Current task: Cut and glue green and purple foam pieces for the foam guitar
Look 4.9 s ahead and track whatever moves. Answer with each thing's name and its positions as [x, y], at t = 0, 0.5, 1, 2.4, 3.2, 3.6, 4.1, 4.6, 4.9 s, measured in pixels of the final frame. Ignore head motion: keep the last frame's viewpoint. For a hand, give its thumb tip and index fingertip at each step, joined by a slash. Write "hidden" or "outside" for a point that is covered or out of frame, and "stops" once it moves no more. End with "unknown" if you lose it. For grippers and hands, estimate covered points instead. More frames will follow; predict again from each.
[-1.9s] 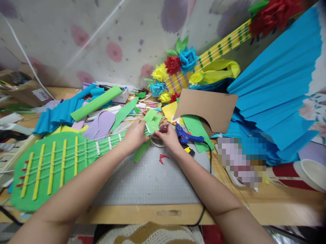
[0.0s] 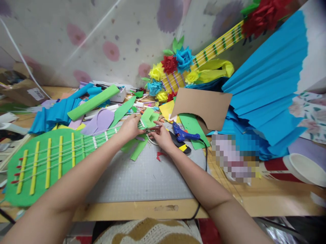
curved purple foam strip: [155, 127] [158, 123] [159, 122] [147, 122] [137, 119] [135, 117] [137, 118] [146, 129] [140, 130]
blue hot glue gun: [183, 135] [183, 135] [183, 135] [183, 135] [180, 132] [177, 120] [168, 123] [167, 124] [170, 122]
small green foam rectangle: [151, 120] [151, 121] [151, 132] hidden hidden hidden hidden hidden hidden
left hand: [145, 131]/[143, 119] [145, 135]/[145, 120] [144, 140]/[148, 119] [147, 128]/[143, 127] [138, 125]/[136, 122] [131, 123]/[131, 121] [135, 123]/[133, 123] [152, 126]/[149, 127] [150, 126]/[145, 127]
right hand: [152, 132]/[152, 123] [154, 125]/[155, 126] [156, 122]/[155, 123] [167, 122]/[167, 121] [186, 138]/[183, 131] [172, 126]/[173, 124] [162, 129]/[169, 136] [162, 129]/[165, 133] [165, 126]/[169, 131]

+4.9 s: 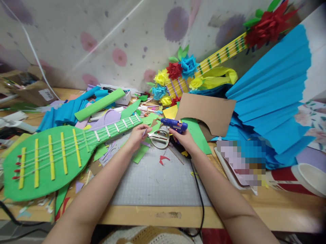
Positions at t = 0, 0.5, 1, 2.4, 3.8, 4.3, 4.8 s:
curved purple foam strip: [144, 133] [148, 135] [149, 137] [150, 138] [149, 139] [147, 138] [143, 136]
blue hot glue gun: [175, 125] [171, 129] [170, 129] [170, 130] [167, 132] [173, 127] [175, 125]
left hand: [154, 129]/[149, 130] [151, 130]/[148, 131] [151, 129]/[148, 131] [151, 129]/[150, 131] [149, 127]/[147, 130] [147, 128]/[144, 128] unknown
right hand: [169, 129]/[173, 135] [167, 134]/[168, 136] [166, 136]/[164, 131] [165, 135]/[164, 132] [162, 138]/[163, 134] [167, 132]/[167, 132] [169, 129]/[169, 132]

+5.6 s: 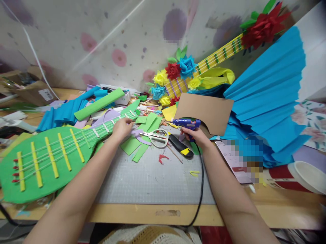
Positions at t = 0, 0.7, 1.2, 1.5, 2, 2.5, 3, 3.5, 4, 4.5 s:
curved purple foam strip: [137, 131] [165, 129] [154, 132] [142, 130] [136, 127] [128, 118] [129, 119] [135, 127] [150, 125] [152, 126]
blue hot glue gun: [187, 123] [178, 125] [184, 124] [179, 126] [180, 129] stops
small green foam rectangle: [130, 145] [130, 145] [130, 145] [130, 145] [130, 145] [130, 145] [130, 145] [145, 132] [145, 139] [144, 138]
left hand: [133, 123]/[133, 122] [169, 132]/[170, 132] [157, 128]/[155, 129] [144, 124]/[144, 125] [133, 123]/[134, 125] [132, 125]/[123, 119] [133, 125]/[124, 121] [140, 131]/[137, 121] [146, 135]/[143, 122] [145, 134]/[138, 120]
right hand: [181, 128]/[182, 131] [174, 129]/[176, 135] [178, 128]/[179, 129] [175, 131]/[177, 132] [178, 136]/[180, 130] [144, 124]/[144, 116] [145, 117]/[143, 114] [147, 134]/[151, 130] [147, 131]/[150, 129] [150, 128]/[153, 126]

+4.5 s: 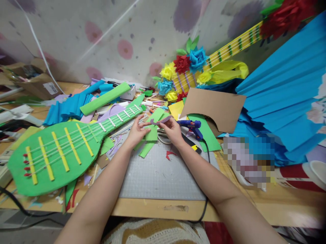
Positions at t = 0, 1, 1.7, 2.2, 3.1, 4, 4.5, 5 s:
green foam guitar: [79, 142] [79, 142] [79, 142] [79, 141] [75, 150] stops
curved purple foam strip: [160, 121] [158, 126] [160, 126] [166, 124] [171, 122] [171, 123] [171, 122] [165, 118]
small green foam rectangle: [152, 134] [150, 136] [151, 136] [153, 129] [157, 124] [157, 125] [157, 125] [158, 132]
left hand: [152, 130]/[145, 116] [153, 130]/[146, 120] [153, 130]/[147, 118] [136, 119]/[128, 105] [148, 138]/[147, 117] [152, 134]/[152, 116] [152, 134]/[152, 115] [153, 140]/[155, 120]
right hand: [159, 124]/[161, 122] [155, 129]/[156, 128] [156, 131]/[156, 128] [159, 127]/[160, 124] [162, 124]/[166, 121] [161, 125]/[166, 121] [161, 125]/[165, 121] [162, 123]/[164, 117]

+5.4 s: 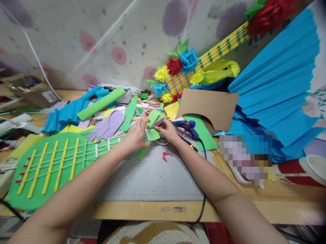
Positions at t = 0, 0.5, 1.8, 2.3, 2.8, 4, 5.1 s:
green foam guitar: [70, 158] [66, 160] stops
curved purple foam strip: [158, 122] [161, 120] [146, 121] [147, 125] [146, 124] [146, 126] [147, 128]
blue hot glue gun: [186, 125] [186, 125] [186, 125] [184, 126] [175, 129] [166, 134] [168, 132]
left hand: [149, 142]/[151, 122] [145, 139]/[146, 119] [144, 129]/[138, 128] [144, 132]/[140, 129] [146, 131]/[143, 130] stops
right hand: [154, 127]/[156, 125] [156, 126]/[158, 122] [182, 108]/[182, 105] [182, 130]/[186, 126] [172, 135]/[174, 134] [163, 140]/[165, 136] [165, 138]/[167, 134]

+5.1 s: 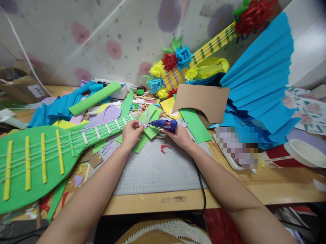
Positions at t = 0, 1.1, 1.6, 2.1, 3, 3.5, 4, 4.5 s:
blue hot glue gun: [166, 125] [185, 118] stops
small green foam rectangle: [151, 132] [151, 132] [151, 132] [150, 129] [152, 125] stops
left hand: [145, 125]/[142, 125] [141, 123]/[138, 122] [140, 122]/[138, 121] [140, 122]/[137, 121] [144, 124]/[140, 124] [145, 124]/[141, 124] [145, 126]/[144, 122] [146, 130]/[146, 119]
right hand: [162, 130]/[164, 127] [181, 122]/[185, 121] [185, 118]/[196, 107] [155, 128]/[153, 128] [154, 127]/[157, 126] stops

